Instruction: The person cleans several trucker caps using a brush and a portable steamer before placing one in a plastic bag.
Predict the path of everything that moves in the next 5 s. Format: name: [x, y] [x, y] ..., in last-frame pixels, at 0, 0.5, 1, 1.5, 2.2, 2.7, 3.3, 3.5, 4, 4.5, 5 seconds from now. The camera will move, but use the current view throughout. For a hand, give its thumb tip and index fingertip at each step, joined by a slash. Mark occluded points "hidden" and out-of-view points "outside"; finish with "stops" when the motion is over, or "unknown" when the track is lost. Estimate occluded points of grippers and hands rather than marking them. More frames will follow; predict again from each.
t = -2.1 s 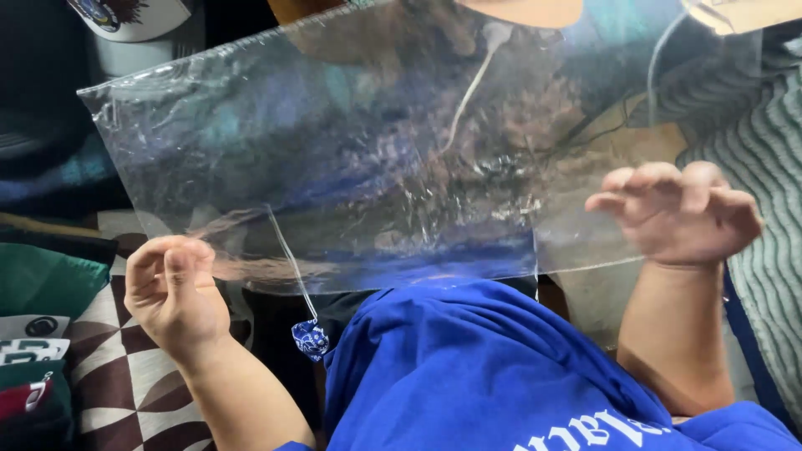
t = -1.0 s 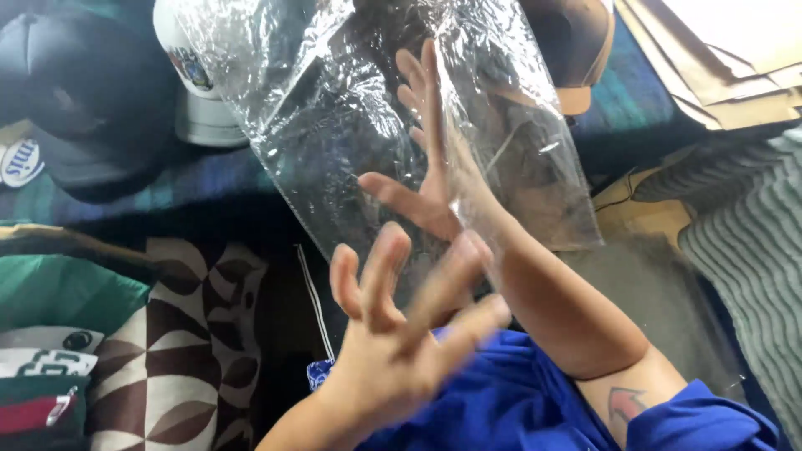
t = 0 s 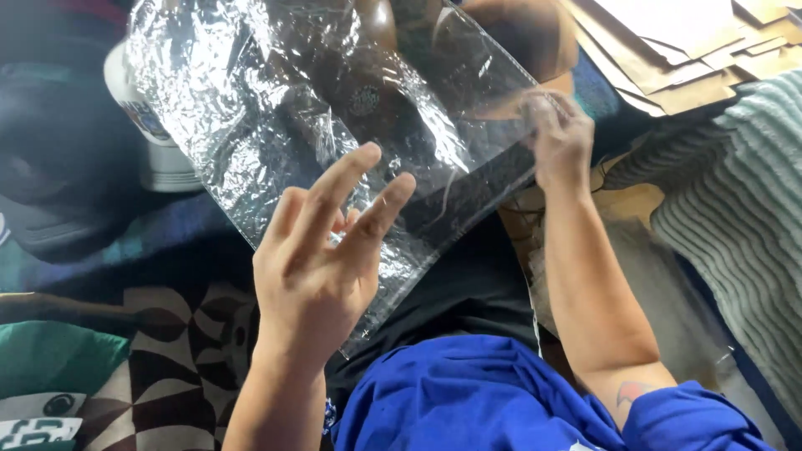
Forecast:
clear plastic bag: [345, 138] [335, 141] [341, 132] [337, 129] [309, 150] [289, 147] [282, 164] [282, 164] [338, 178] [441, 151] [460, 146]
brown baseball cap: [514, 44] [724, 255] [708, 261] [649, 242] [519, 201] [522, 166] [515, 197] [511, 193] [456, 204] [440, 163] [452, 126]
left hand: [360, 198]/[408, 181] [383, 188]/[415, 150] [399, 180]/[445, 129] [400, 183]/[439, 132] [418, 230]/[459, 181] [369, 225]/[424, 162] [410, 205]/[437, 130] [435, 208]/[468, 136] [495, 235]/[532, 182] [542, 292]/[590, 267] [571, 318]/[616, 292]
right hand: [536, 101]/[527, 110] [762, 200]/[760, 198] [651, 257]/[643, 253] unknown

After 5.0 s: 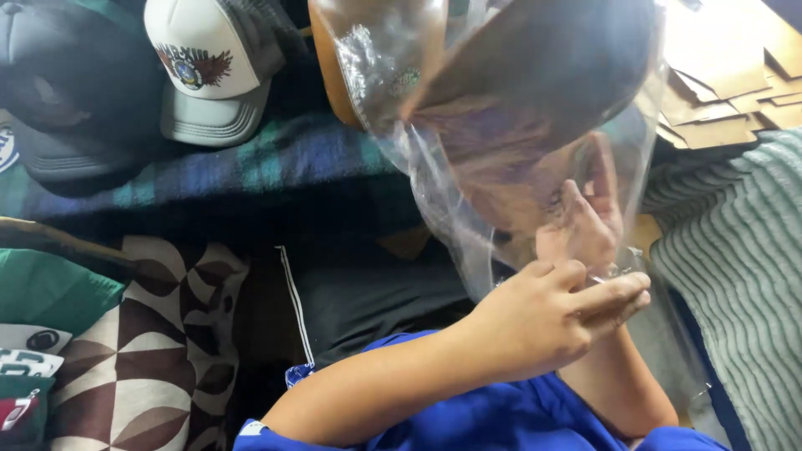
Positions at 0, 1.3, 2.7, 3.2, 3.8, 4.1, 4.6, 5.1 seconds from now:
clear plastic bag: [514, 132] [469, 124] [459, 131] [436, 142] [295, 137] [350, 150] [416, 206] [420, 258]
brown baseball cap: [533, 100] [438, 77] [434, 66] [390, 87] [231, 77] [350, 91] [412, 150] [401, 209]
left hand: [595, 315]/[648, 295] [422, 200]/[342, 128] [402, 217]/[342, 147] [402, 216]/[329, 167] [264, 213]/[203, 169] [305, 228]/[252, 165] [303, 211]/[266, 165] [306, 250]/[271, 194]
right hand: [568, 179]/[616, 133] [533, 185]/[560, 124] [537, 184]/[556, 135] [515, 183]/[508, 149] [547, 301]/[508, 282] [566, 197]/[517, 160] [541, 167]/[539, 168] [538, 196]/[537, 187]

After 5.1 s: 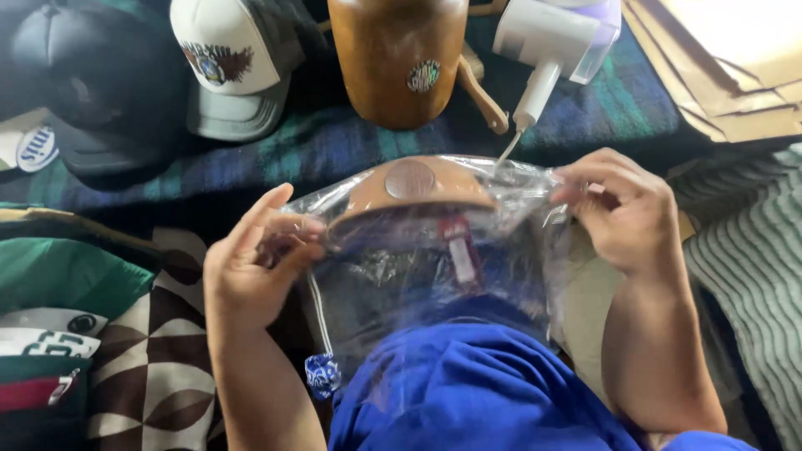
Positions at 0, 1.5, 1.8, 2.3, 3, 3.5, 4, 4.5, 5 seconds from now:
clear plastic bag: [432, 257] [432, 239] [438, 232] [463, 216] [453, 273] stops
brown baseball cap: [414, 207] [430, 233] [438, 226] [446, 190] [445, 264] stops
left hand: [319, 248]/[284, 192] [324, 213]/[318, 196] [327, 196]/[322, 200] [313, 289]/[305, 270] [371, 264]/[367, 264] [384, 274]/[378, 256] stops
right hand: [557, 193]/[556, 184] [537, 182]/[538, 172] [549, 160]/[544, 165] [638, 248]/[633, 247] [574, 277]/[543, 282] [503, 270]/[503, 274] [515, 265]/[512, 265] stops

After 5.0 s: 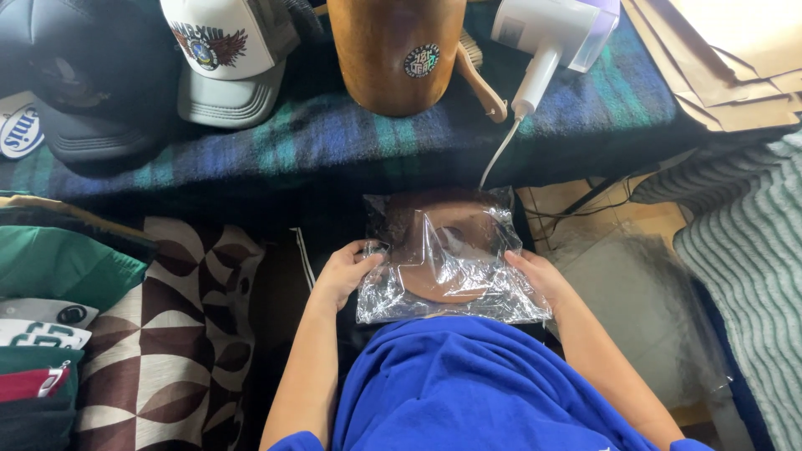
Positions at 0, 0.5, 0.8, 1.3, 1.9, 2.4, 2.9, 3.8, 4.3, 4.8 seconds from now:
clear plastic bag: [447, 258] [447, 259] [447, 259] [449, 265] [324, 255] [23, 290] outside hidden hidden hidden
brown baseball cap: [445, 248] [446, 249] [445, 249] [447, 255] [314, 253] outside outside hidden hidden hidden
grey and white trucker cap: [229, 53] [229, 53] [229, 53] [229, 53] [229, 53] [229, 53] [229, 53] [229, 53] [229, 53] [239, 33]
left hand: [383, 256]/[376, 244] [381, 257]/[374, 245] [381, 257]/[373, 245] [390, 278]/[385, 252] [229, 311]/[238, 291] [49, 432]/[100, 379] outside outside [141, 124]/[123, 93] [220, 78]/[159, 81]
right hand: [516, 255]/[512, 254] [521, 256]/[517, 255] [521, 255]/[518, 255] [509, 270]/[504, 265] [398, 260]/[383, 214] [90, 295]/[109, 280] outside [256, 209]/[240, 199] [310, 125]/[304, 108] [295, 115]/[285, 100]

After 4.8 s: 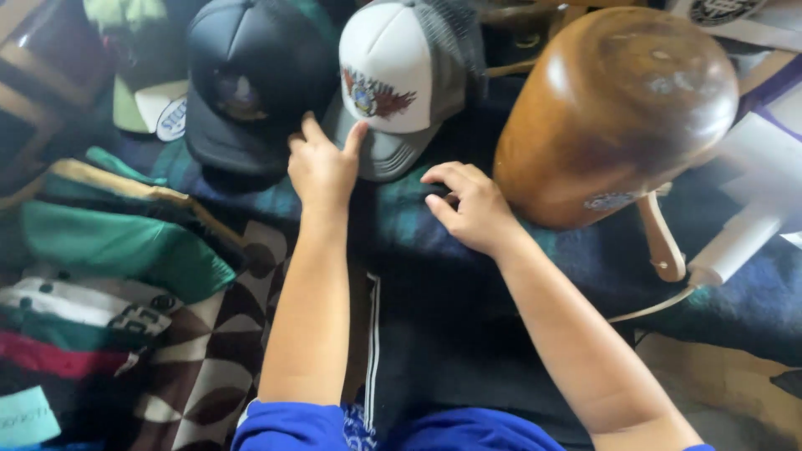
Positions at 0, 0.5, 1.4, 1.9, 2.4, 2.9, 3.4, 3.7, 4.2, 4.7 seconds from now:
grey and white trucker cap: [399, 85] [399, 94] [590, 84] [596, 150] [599, 147] [587, 148] [599, 150] [598, 152] [597, 156] [605, 155]
wooden brush: [660, 232] [660, 232] [660, 232] [660, 232] [660, 232] [660, 232] [660, 232] [735, 232] [695, 83] [665, 34]
left hand: [365, 127]/[308, 114] [319, 180]/[262, 134] [490, 51]/[507, 30] [548, 251]/[543, 215] [594, 25]/outside [563, 17]/[575, 60] [567, 23]/[583, 27] [557, 30]/[579, 29] [548, 36]/[580, 31] [547, 33]/[580, 27]
right hand: [429, 198]/[424, 179] [490, 164]/[459, 163] [790, 39]/outside [715, 39]/[689, 36] [746, 41]/[667, 45] [699, 56]/[653, 88] [639, 200]/[646, 175] [698, 205]/[726, 136] [769, 129]/[750, 71] [739, 58]/[707, 24]

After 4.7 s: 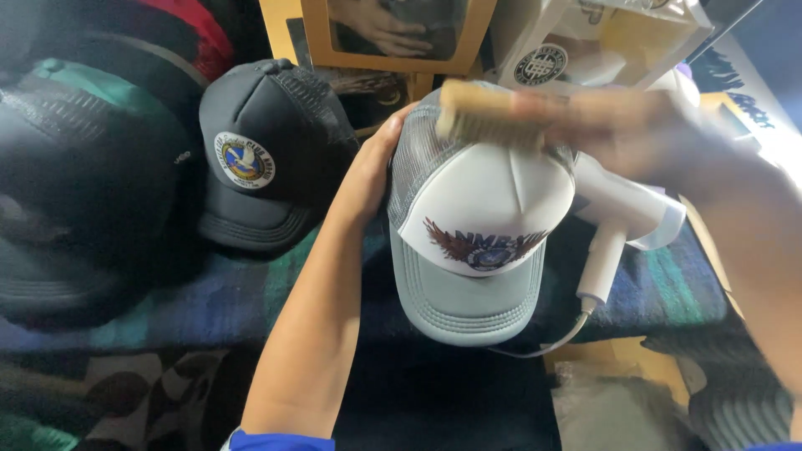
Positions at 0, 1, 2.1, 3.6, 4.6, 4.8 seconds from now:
grey and white trucker cap: [479, 213] [467, 208] [479, 200] [462, 188] [448, 195] [467, 202]
wooden brush: [501, 115] [407, 216] hidden [414, 305] [473, 354] [590, 269]
left hand: [398, 117]/[429, 101] [399, 114]/[433, 99] [385, 115]/[424, 98] [380, 122]/[407, 113] [377, 149]/[390, 152] [412, 254]/[397, 212]
right hand: [562, 126]/[532, 105] [534, 197]/[396, 247] unknown

